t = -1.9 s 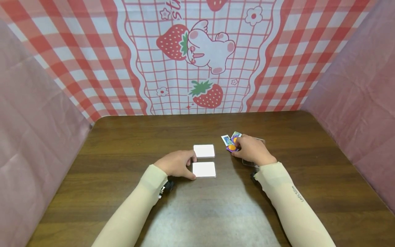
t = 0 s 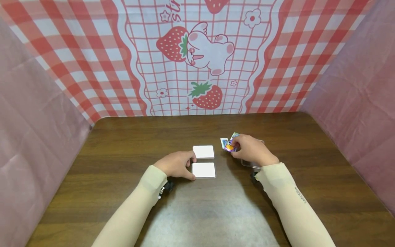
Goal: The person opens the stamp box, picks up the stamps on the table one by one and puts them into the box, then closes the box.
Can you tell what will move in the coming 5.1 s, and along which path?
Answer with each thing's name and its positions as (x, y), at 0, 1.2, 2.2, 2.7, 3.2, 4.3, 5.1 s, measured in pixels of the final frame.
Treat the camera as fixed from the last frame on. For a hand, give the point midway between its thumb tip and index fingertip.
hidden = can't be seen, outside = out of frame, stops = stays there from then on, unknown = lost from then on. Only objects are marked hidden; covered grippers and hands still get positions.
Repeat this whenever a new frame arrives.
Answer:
purple stamp with orange circle: (229, 148) (227, 145) (225, 145) (218, 150) (215, 157) (210, 167) (209, 168)
right hand: (236, 151) (232, 147) (230, 147) (225, 153) (222, 159) (217, 168) (216, 169)

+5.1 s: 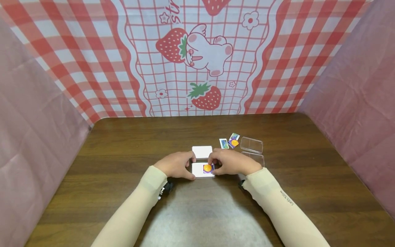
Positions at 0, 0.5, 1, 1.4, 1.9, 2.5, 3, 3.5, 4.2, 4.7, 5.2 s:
right hand: (215, 169) (215, 169) (215, 168) (216, 168) (216, 167) (227, 155) (234, 148) (238, 145) stops

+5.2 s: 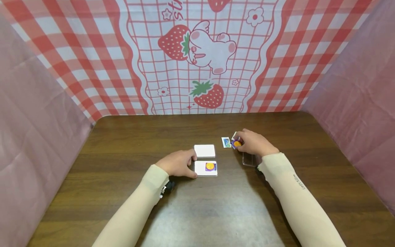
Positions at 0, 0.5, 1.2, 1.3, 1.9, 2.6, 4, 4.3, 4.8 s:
purple stamp with orange circle: (237, 143) (237, 145) (231, 147) (230, 147) (229, 148) (226, 150) (201, 166) stops
right hand: (239, 145) (240, 147) (234, 148) (233, 148) (232, 149) (229, 152) (206, 166) (206, 166) (211, 162)

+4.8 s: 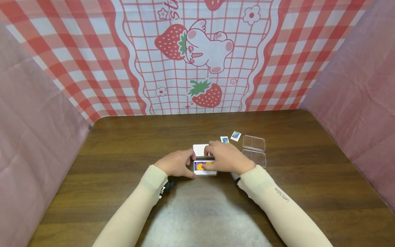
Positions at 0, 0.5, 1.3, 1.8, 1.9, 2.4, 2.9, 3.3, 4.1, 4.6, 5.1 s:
purple stamp with orange circle: (209, 164) (209, 164) (209, 164) (209, 166) (209, 166) (207, 166) (197, 163) (187, 160) (179, 153) (180, 152) hidden
purple stamp with orange circle: (200, 167) (200, 167) (200, 167) (200, 167) (200, 167) (197, 167) (187, 164) (178, 160) (170, 154) hidden hidden
white rectangular stamp box tray: (205, 168) (205, 168) (205, 168) (205, 168) (205, 168) (203, 168) (192, 165) (183, 162) (175, 156) (179, 156) (179, 156)
left hand: (199, 169) (198, 169) (199, 169) (200, 169) (200, 169) (198, 169) (188, 166) (178, 162) (171, 153) (189, 150) (194, 153)
right hand: (209, 162) (224, 153) (227, 153) (227, 152) (227, 152) (227, 153) (227, 153) (227, 153) (228, 153) (224, 154) (216, 151)

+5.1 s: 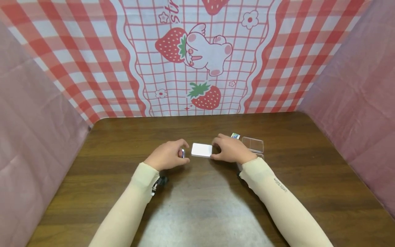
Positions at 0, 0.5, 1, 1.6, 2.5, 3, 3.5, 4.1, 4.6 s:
white rectangular stamp box tray: (202, 150) (202, 150) (202, 151) (203, 151) (204, 156) (205, 164) (206, 168) stops
left hand: (193, 154) (193, 157) (193, 158) (194, 158) (194, 158) (197, 162) (198, 165) (199, 168) (199, 169)
right hand: (215, 152) (213, 151) (213, 152) (213, 151) (215, 155) (217, 164) (218, 169) stops

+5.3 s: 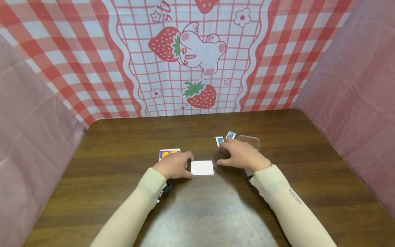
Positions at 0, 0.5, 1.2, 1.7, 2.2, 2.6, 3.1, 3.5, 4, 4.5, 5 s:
blue-green stamp with white border: (231, 136) (231, 136) (230, 136) (230, 136) (230, 136) (231, 136) (229, 137) (227, 138) (224, 141) (224, 144) (223, 146)
right hand: (222, 157) (225, 154) (236, 139) (235, 137) (235, 138) (236, 138) (234, 139) (231, 140) (229, 143) (228, 146) (228, 148)

